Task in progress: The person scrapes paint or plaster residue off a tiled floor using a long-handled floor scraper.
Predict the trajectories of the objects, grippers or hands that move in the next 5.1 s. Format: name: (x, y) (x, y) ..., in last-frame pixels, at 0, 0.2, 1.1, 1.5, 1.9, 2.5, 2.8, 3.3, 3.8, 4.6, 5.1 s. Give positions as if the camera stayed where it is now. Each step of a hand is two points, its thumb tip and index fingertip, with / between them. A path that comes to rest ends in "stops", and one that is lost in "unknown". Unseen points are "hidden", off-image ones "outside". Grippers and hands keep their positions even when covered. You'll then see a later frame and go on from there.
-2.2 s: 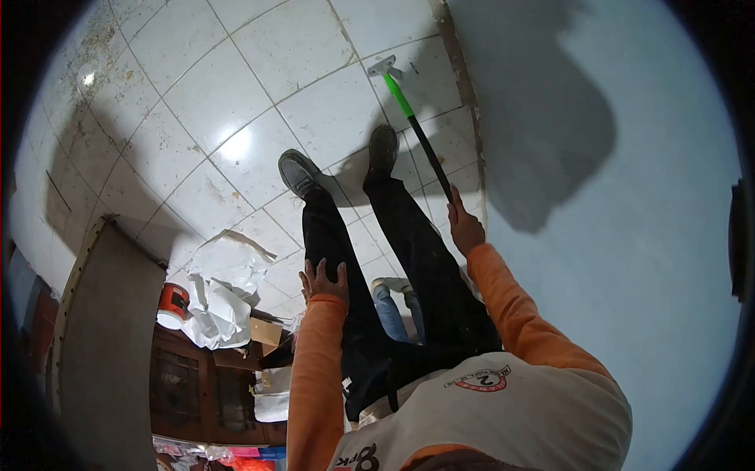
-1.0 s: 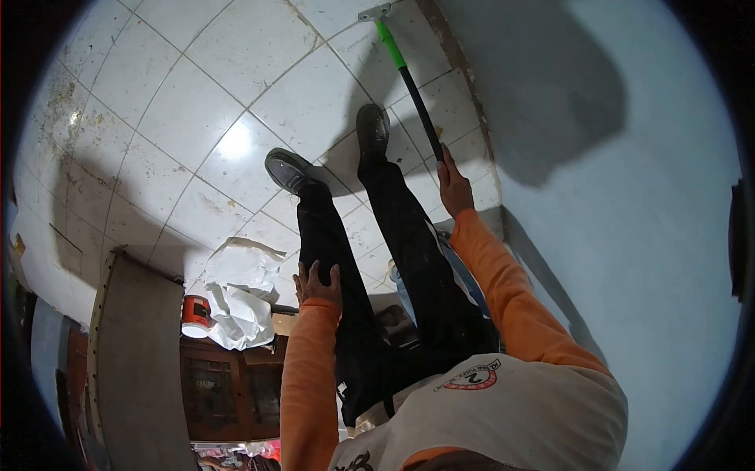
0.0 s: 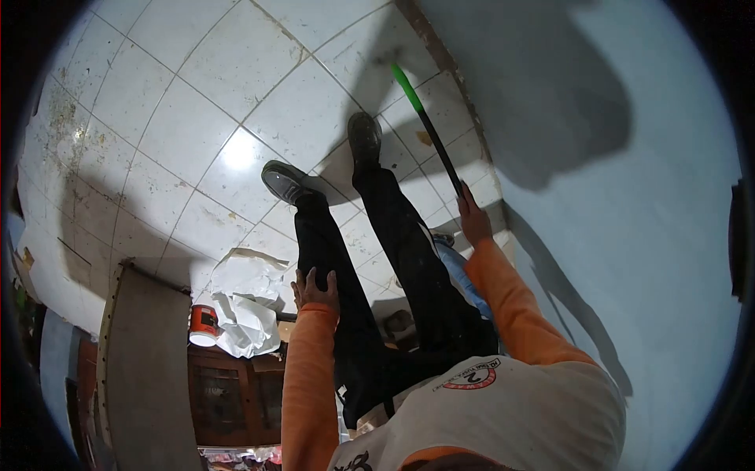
green and black long-handled floor scraper: (431, 130) (430, 123) (393, 133) (418, 154) (428, 153) (444, 150) (445, 138) (432, 126) (443, 136) (408, 168) (394, 152)
right hand: (460, 198)/(464, 181) (460, 191)/(464, 172) (426, 195)/(429, 177) (442, 221)/(447, 203) (438, 215)/(446, 198) (462, 205)/(465, 192) (465, 190)/(468, 176) (455, 183)/(460, 167) (459, 196)/(464, 188) (400, 228)/(403, 232) (371, 200)/(366, 213)

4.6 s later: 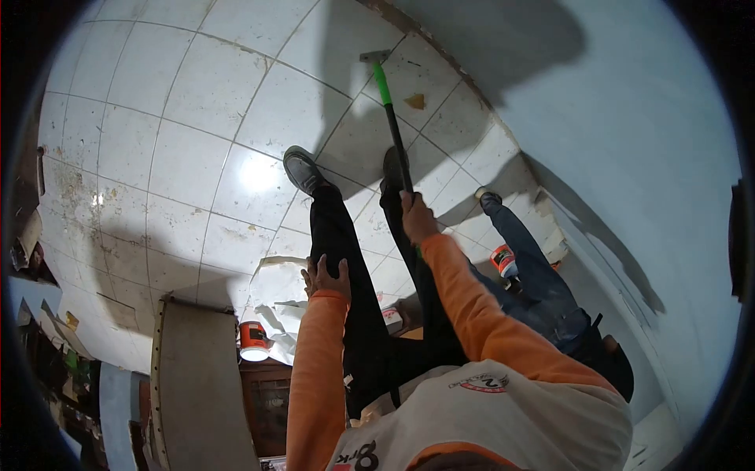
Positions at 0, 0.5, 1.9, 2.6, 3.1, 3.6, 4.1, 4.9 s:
green and black long-handled floor scraper: (395, 132) (375, 120) (250, 88) (172, 66) (144, 90) (152, 61) (162, 38) (204, 79)
right hand: (403, 193)/(411, 197) (364, 172)/(367, 187) (226, 151)/(221, 160) (131, 149)/(154, 125) (113, 154)/(134, 137) (118, 120)/(141, 99) (126, 88)/(150, 74) (172, 139)/(194, 122)

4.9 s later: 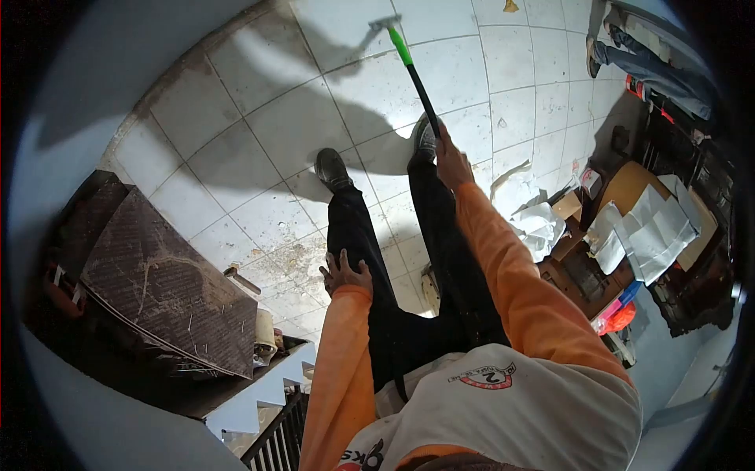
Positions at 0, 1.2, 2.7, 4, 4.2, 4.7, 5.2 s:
green and black long-handled floor scraper: (420, 89) (354, 67) (290, 156) (204, 173) (193, 170) (187, 193) (163, 187)
left hand: (362, 263)/(343, 250) (359, 264)/(340, 251) (293, 291)/(269, 280) (269, 302)/(256, 287) (269, 302)/(255, 285) (275, 304)/(256, 286) (269, 304)/(254, 289)
right hand: (438, 140)/(441, 119) (370, 116)/(376, 94) (305, 209)/(312, 183) (216, 217)/(223, 195) (205, 211)/(212, 187) (206, 237)/(207, 213) (186, 218)/(181, 197)

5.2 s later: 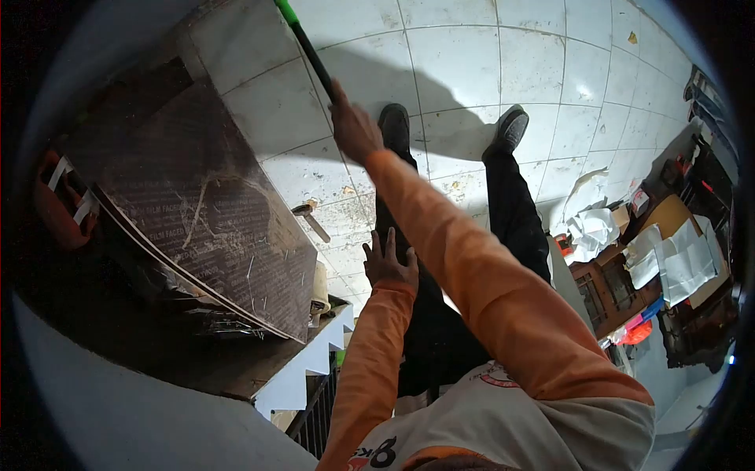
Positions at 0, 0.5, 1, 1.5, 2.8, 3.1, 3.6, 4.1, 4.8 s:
green and black long-handled floor scraper: (311, 55) (360, 49) (348, 70) (431, 110) (501, 107) (519, 141) (592, 152) (654, 154) (662, 138)
left hand: (414, 252)/(392, 230) (416, 251)/(396, 228) (415, 252)/(396, 229) (419, 250)/(400, 226) (465, 41)/(450, 48) (466, 35)/(461, 40) (566, 71)/(551, 69) (646, 97)/(635, 98) (658, 136)/(647, 119)
right hand: (334, 110)/(337, 79) (401, 114)/(398, 79) (387, 119)/(382, 89) (449, 179)/(456, 149) (539, 178)/(529, 167) (554, 232)/(558, 208) (605, 248)/(611, 228) (659, 232)/(661, 219) (670, 195)/(673, 181)

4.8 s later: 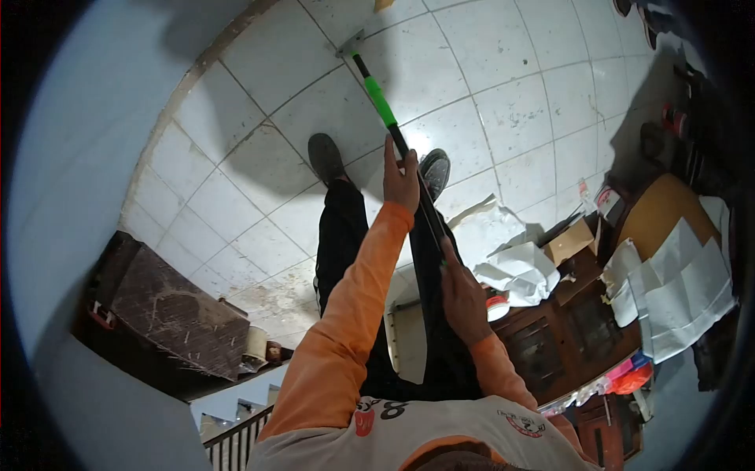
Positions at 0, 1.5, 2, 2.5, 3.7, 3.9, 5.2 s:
green and black long-handled floor scraper: (407, 159) (364, 103) (331, 74) (304, 78) (391, 79) (379, 51) (422, 125)
left hand: (417, 154)/(388, 137) (324, 219)/(317, 202) (329, 212)/(334, 185) (324, 244)/(335, 221) (339, 247)/(353, 222) (344, 241)/(358, 217) (341, 243)/(349, 217)
right hand: (446, 272)/(451, 240) (402, 187)/(403, 151) (377, 140)/(374, 105) (347, 135)/(344, 105) (435, 138)/(432, 108) (428, 107)/(424, 76) (460, 196)/(454, 172)

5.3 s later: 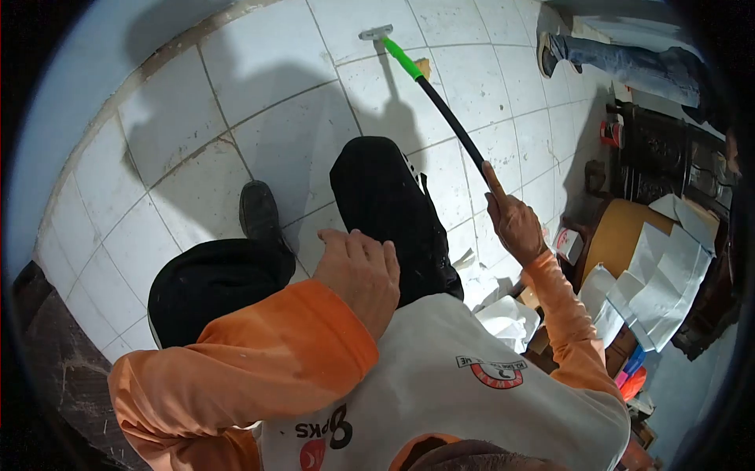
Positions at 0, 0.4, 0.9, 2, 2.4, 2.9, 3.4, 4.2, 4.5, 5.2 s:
green and black long-handled floor scraper: (448, 114) (442, 142) (422, 119) (473, 60) (501, 120) (505, 94) (509, 108) (498, 49) (513, 103) (508, 33)
left hand: (373, 287)/(386, 244) (378, 291)/(391, 244) (372, 284)/(381, 242) (251, 82)/outside (239, 81)/outside (236, 73)/outside (223, 83)/outside (239, 77)/outside (233, 73)/outside (230, 79)/outside
right hand: (491, 202)/(496, 163) (489, 229)/(486, 198) (470, 205)/(471, 173) (497, 119)/(501, 89) (528, 184)/(534, 157) (537, 163)/(539, 134) (539, 172)/(542, 142) (520, 96)/(520, 74) (533, 162)/(539, 135) (529, 74)/(531, 58)

